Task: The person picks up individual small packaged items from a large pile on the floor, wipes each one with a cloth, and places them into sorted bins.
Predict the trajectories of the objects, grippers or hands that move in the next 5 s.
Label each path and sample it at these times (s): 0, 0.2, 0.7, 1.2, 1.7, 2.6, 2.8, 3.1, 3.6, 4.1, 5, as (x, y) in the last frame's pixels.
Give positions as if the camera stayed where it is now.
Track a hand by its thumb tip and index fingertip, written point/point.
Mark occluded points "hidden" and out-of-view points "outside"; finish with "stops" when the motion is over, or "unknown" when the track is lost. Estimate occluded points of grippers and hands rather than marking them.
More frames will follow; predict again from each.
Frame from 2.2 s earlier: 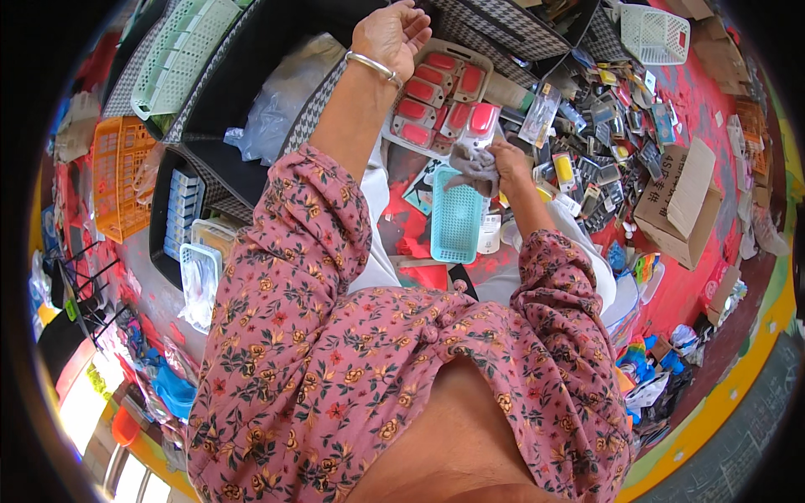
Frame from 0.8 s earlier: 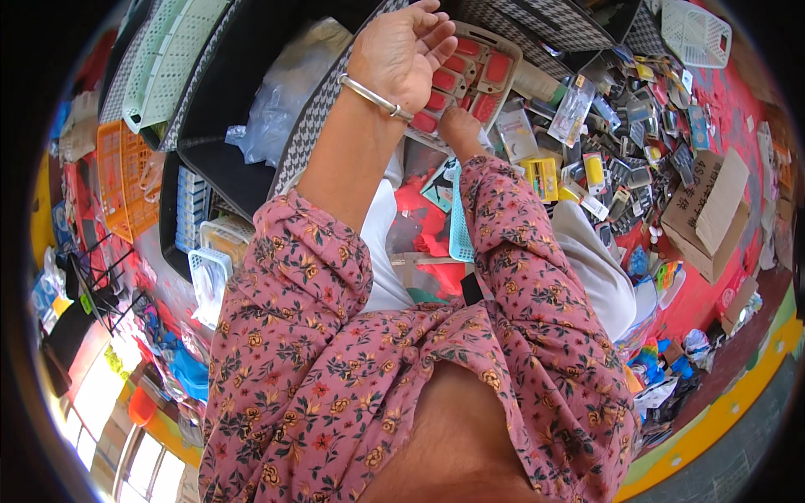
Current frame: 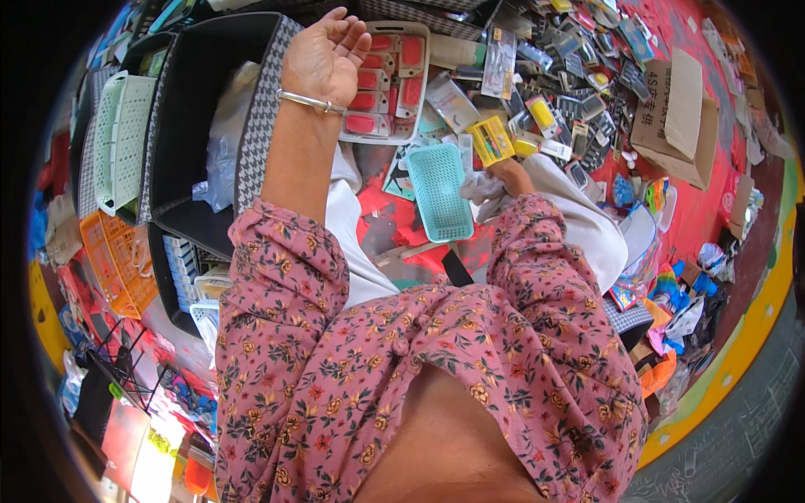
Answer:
grey cleaning cloth: (481, 187) (472, 195) (434, 215) (452, 199) (461, 207) (499, 171) (562, 136) (519, 110) (477, 111) (502, 95) (516, 109)
small turquoise basket: (439, 191) (446, 191) (415, 197) (419, 214) stops
left hand: (331, 26)/(336, 15) (353, 15)/(361, 6) (374, 22)/(384, 13) (384, 27)/(393, 18) (377, 24)/(387, 16) (424, 47)/(434, 40) (426, 55)/(437, 50) (449, 81)/(457, 80) (466, 99)/(465, 101) (466, 105)/(472, 109) (470, 105)/(471, 109)
right hand: (480, 164)/(484, 163) (477, 177)/(484, 176) (434, 187)/(435, 188) (456, 178)/(463, 178) (460, 186)/(469, 185) (502, 139)/(505, 136) (556, 109)/(558, 107) (541, 98)/(542, 101) (489, 105)/(493, 99) (531, 78)/(528, 73) (530, 106)/(532, 102)

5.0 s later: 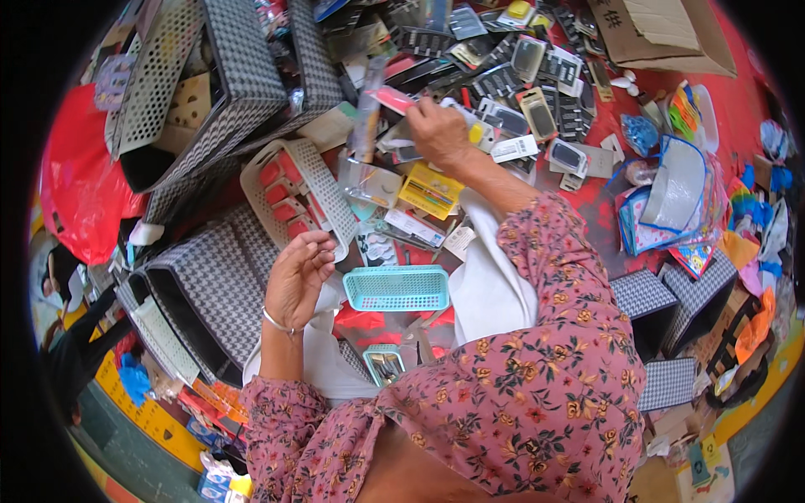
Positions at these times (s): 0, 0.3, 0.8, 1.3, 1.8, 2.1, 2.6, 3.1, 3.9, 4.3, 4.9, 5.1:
grey cleaning cloth: (407, 145) (411, 153) (367, 281) (306, 257) (301, 225) (317, 223) (378, 258) (366, 261) (377, 254) (376, 259) (381, 250) (379, 251)
red item in blister pack: (392, 99) (387, 109) (315, 233) (309, 262) (336, 244) (316, 242) (314, 228) (311, 225) (322, 224) (324, 230) (324, 221) (328, 222)
left hand: (313, 242)/(324, 235) (316, 242)/(327, 232) (278, 225)/(318, 200) (312, 233)/(337, 219) (306, 219)/(345, 206) (283, 223)/(320, 204) (275, 222)/(310, 192) (280, 219)/(315, 198) (294, 225)/(323, 201) (293, 233)/(321, 208) (292, 219)/(326, 199) (296, 222)/(325, 201)
right hand: (423, 125)/(420, 120) (416, 134)/(417, 128) (353, 256)/(350, 254) (316, 263)/(313, 251) (319, 226)/(317, 211) (342, 248)/(342, 241) (330, 206)/(328, 214) (323, 224)/(325, 220) (331, 203)/(331, 212) (331, 217)/(335, 219) (335, 203)/(342, 214) (336, 212)/(335, 213)

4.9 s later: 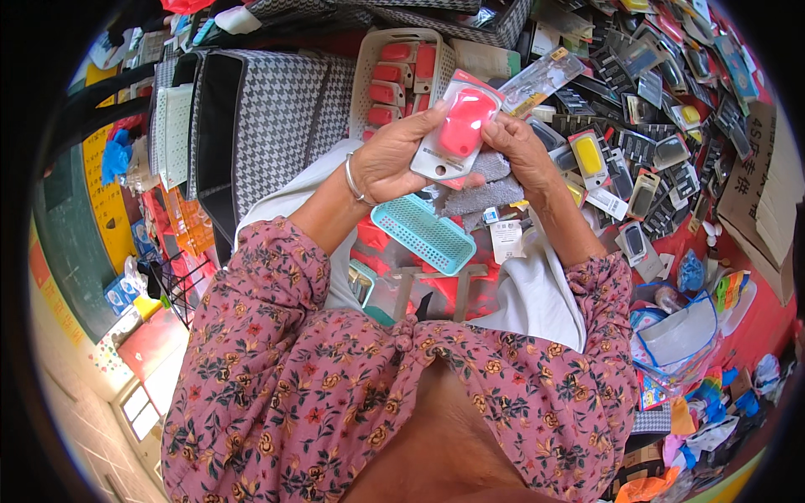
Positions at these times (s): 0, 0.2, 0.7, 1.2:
grey cleaning cloth: (484, 190) (485, 190) (496, 193) (457, 96)
red item in blister pack: (459, 126) (464, 130) (460, 112) (445, 45)
left hand: (441, 100)/(477, 111) (443, 105)/(475, 112) (422, 77)/(479, 90) (414, 25)/(475, 19)
right hand: (483, 121)/(474, 134) (483, 129)/(470, 128) (488, 114)/(481, 128) (444, 77)/(461, 53)

